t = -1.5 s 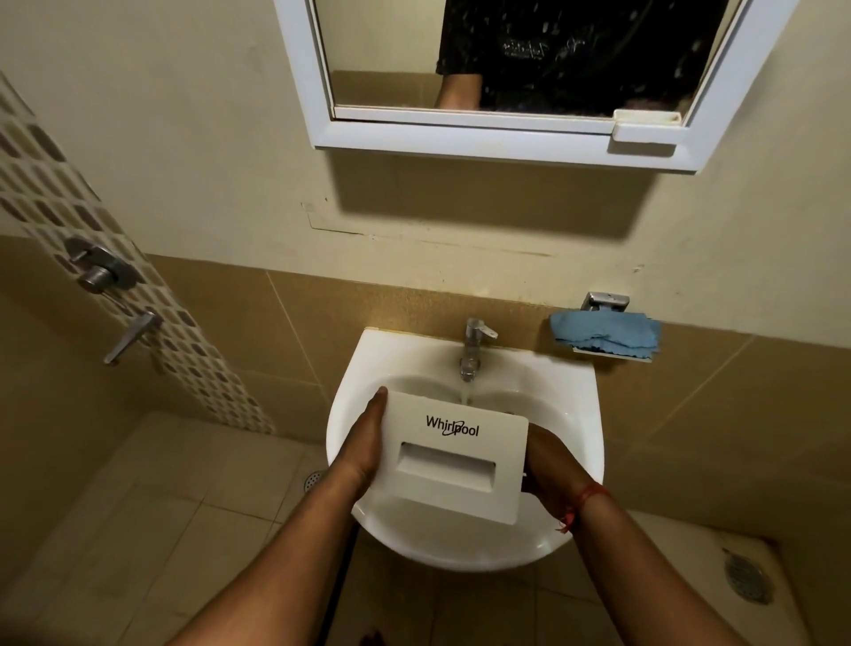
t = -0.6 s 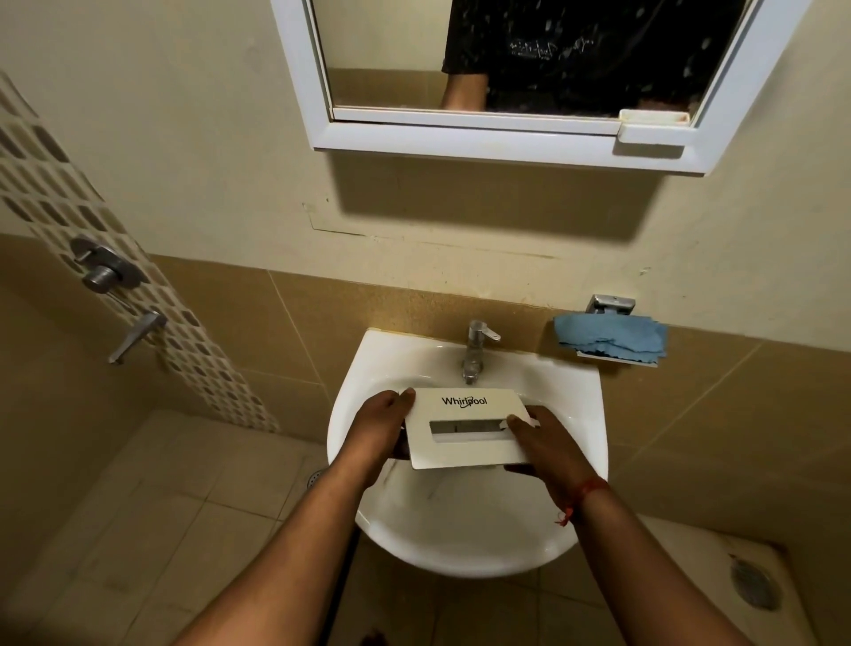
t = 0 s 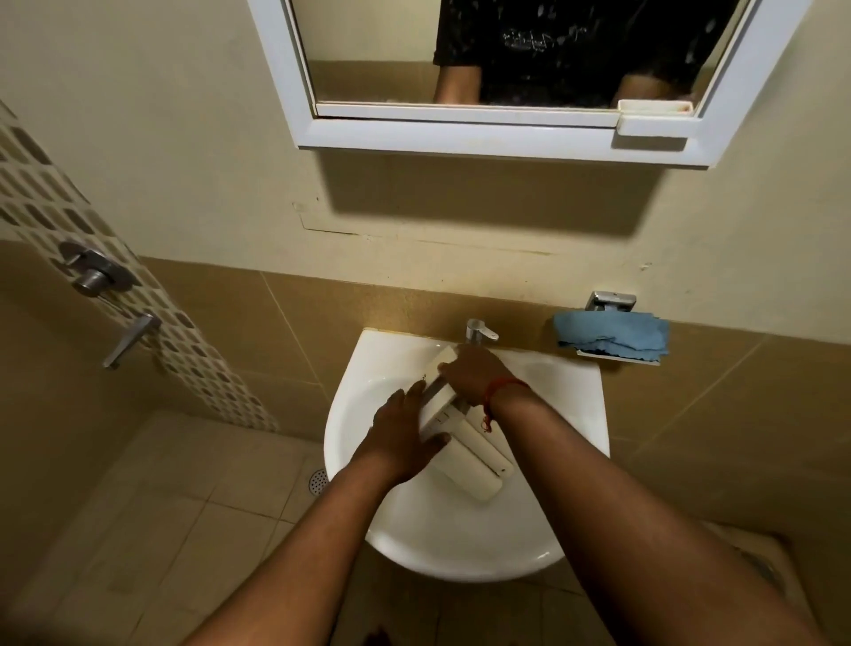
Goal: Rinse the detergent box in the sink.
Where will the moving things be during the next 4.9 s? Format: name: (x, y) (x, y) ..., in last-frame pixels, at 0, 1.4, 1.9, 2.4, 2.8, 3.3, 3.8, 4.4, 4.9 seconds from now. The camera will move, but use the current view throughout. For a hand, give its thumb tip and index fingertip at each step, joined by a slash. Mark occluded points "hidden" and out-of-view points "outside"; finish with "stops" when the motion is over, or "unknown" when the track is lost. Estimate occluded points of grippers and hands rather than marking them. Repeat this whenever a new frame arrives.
left hand: (451, 434)/(419, 379) (405, 411)/(407, 423) (407, 411)/(409, 421) (405, 413)/(410, 421) (405, 412)/(409, 418) (398, 414)/(402, 423) stops
right hand: (446, 364)/(452, 366) (509, 425)/(503, 419) (473, 391)/(465, 385) (489, 422)/(486, 426) (446, 456)/(444, 456) (442, 407)/(434, 408) (494, 485)/(486, 441) (465, 460)/(483, 439) (495, 433)/(494, 427)

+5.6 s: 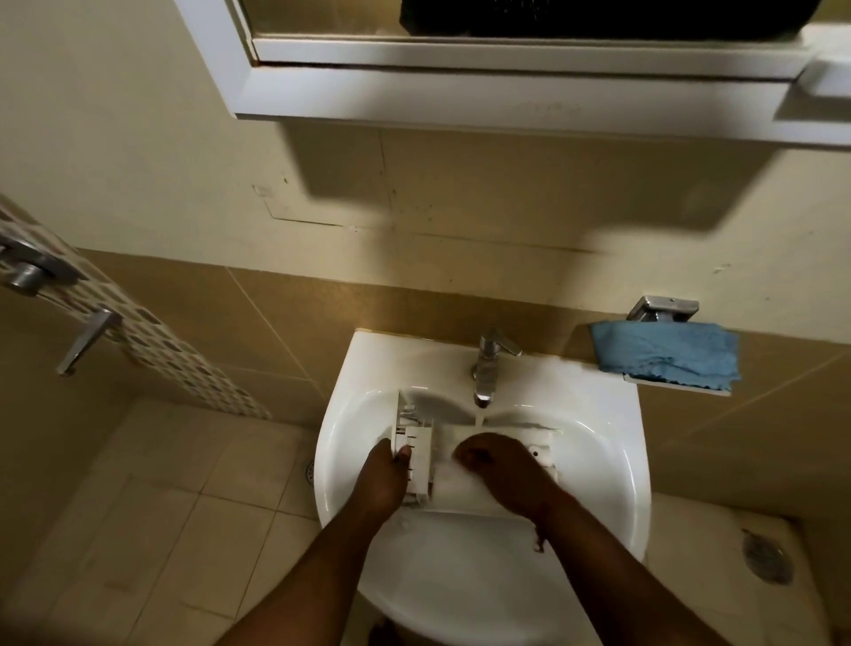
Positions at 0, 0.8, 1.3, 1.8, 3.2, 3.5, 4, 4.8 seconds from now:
white Whirlpool detergent drawer: (472, 466) (494, 481) (467, 466) (435, 495) (469, 456) (453, 438) (451, 465) (432, 459)
left hand: (405, 443)/(410, 448) (445, 482)/(451, 466) (424, 474)/(427, 461) (379, 467)/(399, 477) (474, 469)/(483, 443) (463, 473)/(477, 449) (414, 400)/(415, 382) (385, 393)/(400, 384)
right hand: (471, 456)/(458, 453) (536, 477)/(574, 423) (501, 508)/(503, 432) (469, 495)/(426, 452) (473, 461)/(474, 396) (477, 455)/(470, 394) (489, 442)/(470, 390) (479, 352)/(476, 375)

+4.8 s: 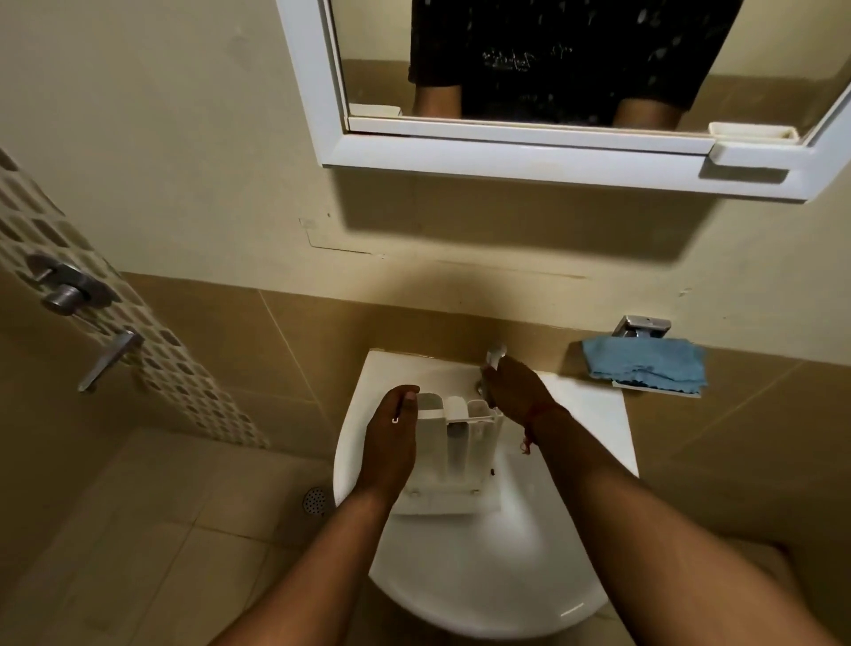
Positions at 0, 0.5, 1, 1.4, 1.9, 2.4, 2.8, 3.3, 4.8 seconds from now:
white Whirlpool detergent drawer: (449, 452) (463, 449) (500, 451) (503, 448) (481, 428) (513, 432) (499, 422) (496, 417) (489, 417)
left hand: (409, 393)/(420, 387) (426, 380)/(438, 375) (425, 383)/(428, 374) (436, 450)/(425, 454) (490, 450)/(452, 411) (540, 483)/(534, 416) (440, 387)/(454, 381) (444, 373)/(449, 359) (436, 371)/(440, 362)
right hand: (487, 362)/(484, 383) (535, 407)/(487, 406) (555, 433)/(550, 421) (551, 467)/(542, 449) (540, 482)/(525, 515) (551, 403)/(545, 395) (559, 393)/(550, 387) (566, 368)/(560, 372) (569, 369)/(547, 369)

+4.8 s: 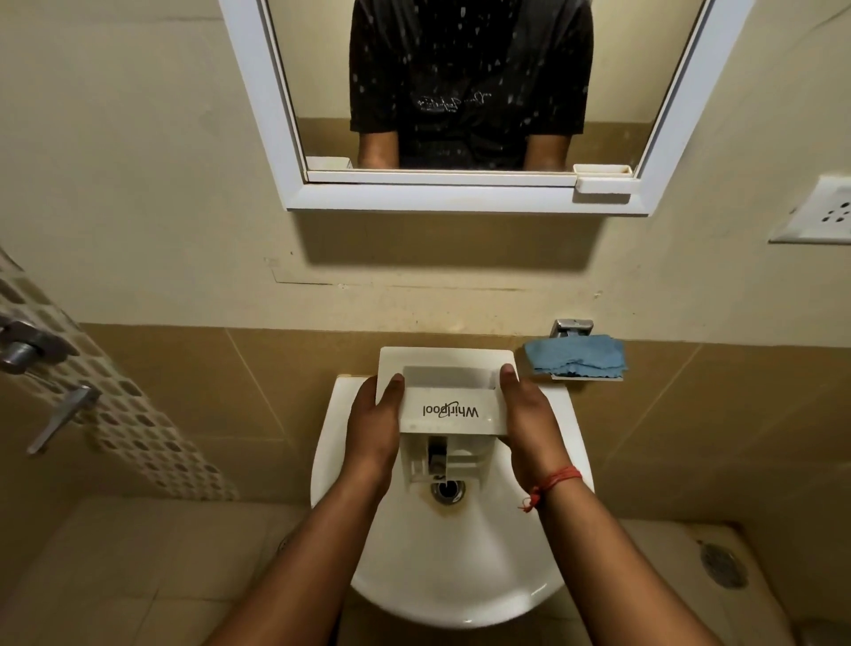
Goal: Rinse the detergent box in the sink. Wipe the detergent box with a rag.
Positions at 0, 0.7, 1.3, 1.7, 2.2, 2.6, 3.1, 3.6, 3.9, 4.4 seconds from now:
white Whirlpool detergent drawer: (447, 410) (446, 406) (473, 409) (461, 443) outside hidden hidden hidden hidden hidden
blue rag: (574, 356) (574, 356) (592, 356) (547, 345) (293, 574) hidden hidden hidden hidden hidden
left hand: (397, 375)/(400, 369) (395, 374)/(396, 364) (416, 391)/(419, 381) (392, 451)/(401, 439) outside unknown
right hand: (505, 359)/(493, 367) (504, 359)/(495, 373) (555, 370)/(553, 358) (553, 340)/(550, 340) (292, 543)/(264, 532) unknown

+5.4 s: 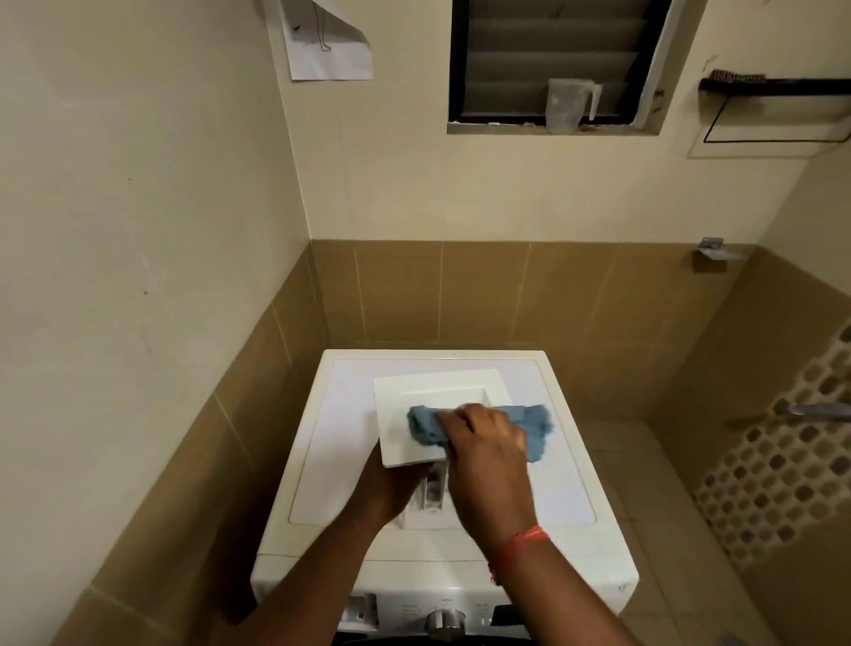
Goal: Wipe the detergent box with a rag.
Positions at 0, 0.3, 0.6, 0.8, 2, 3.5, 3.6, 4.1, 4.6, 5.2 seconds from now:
white Whirlpool detergent drawer: (436, 433) (440, 430) (445, 417) (441, 427) stops
blue rag: (480, 426) (489, 427) (434, 433) (476, 434) (477, 429) (478, 380) (461, 381) (470, 375) (444, 383) (497, 417)
left hand: (432, 456)/(431, 437) (448, 444)/(437, 426) (435, 441)/(423, 448) (427, 453)/(429, 441) (437, 461)/(436, 428) (433, 466)/(433, 436) (436, 464)/(435, 430) (434, 466)/(431, 431) (439, 464)/(435, 427) (438, 459)/(441, 434)
right hand: (451, 458)/(437, 418) (486, 457)/(463, 420) (411, 467)/(390, 436) (470, 467)/(446, 438) (510, 453)/(481, 417) (507, 403)/(482, 383) (488, 409)/(463, 383) (493, 391)/(475, 375) (470, 402)/(443, 378) (540, 444)/(499, 406)

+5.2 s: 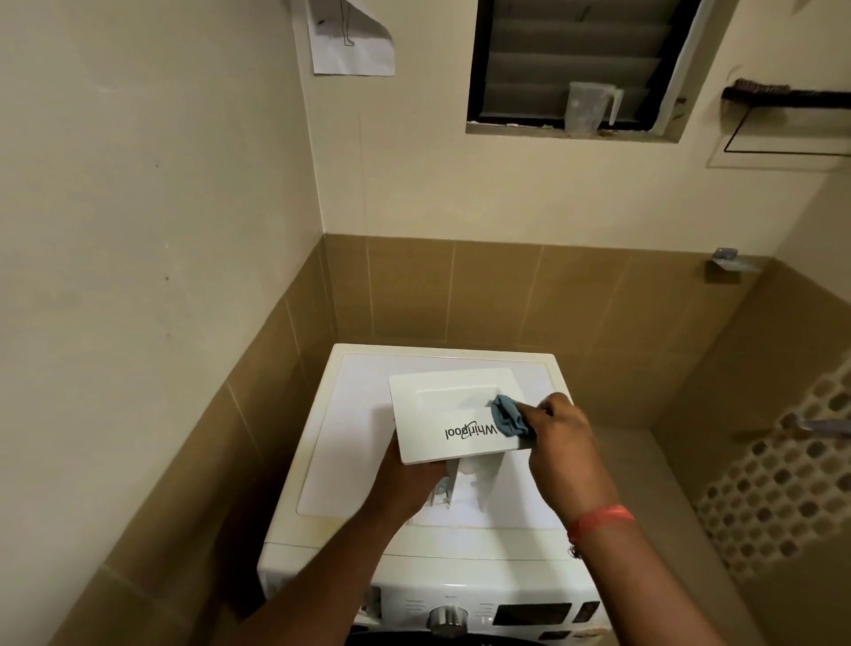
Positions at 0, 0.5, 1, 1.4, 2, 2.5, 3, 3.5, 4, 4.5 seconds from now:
blue rag: (511, 417) (443, 407) (435, 401) (429, 407) (374, 390) (384, 438) (498, 437) (525, 432) (492, 361) (423, 382)
left hand: (451, 456)/(455, 432) (448, 456)/(446, 428) (451, 455)/(450, 425) (453, 457)/(431, 422) (453, 452)/(444, 442) (435, 460)/(430, 451) (450, 451)/(444, 416) (450, 457)/(445, 417) (451, 461)/(452, 437) (448, 464)/(432, 432)
right hand: (553, 446)/(513, 407) (467, 421)/(449, 408) (460, 407)/(442, 395) (446, 413)/(421, 411) (375, 380)/(365, 375) (412, 443)/(384, 453) (548, 474)/(504, 466) (559, 459)/(527, 449) (515, 379)/(481, 364) (377, 398)/(373, 409)

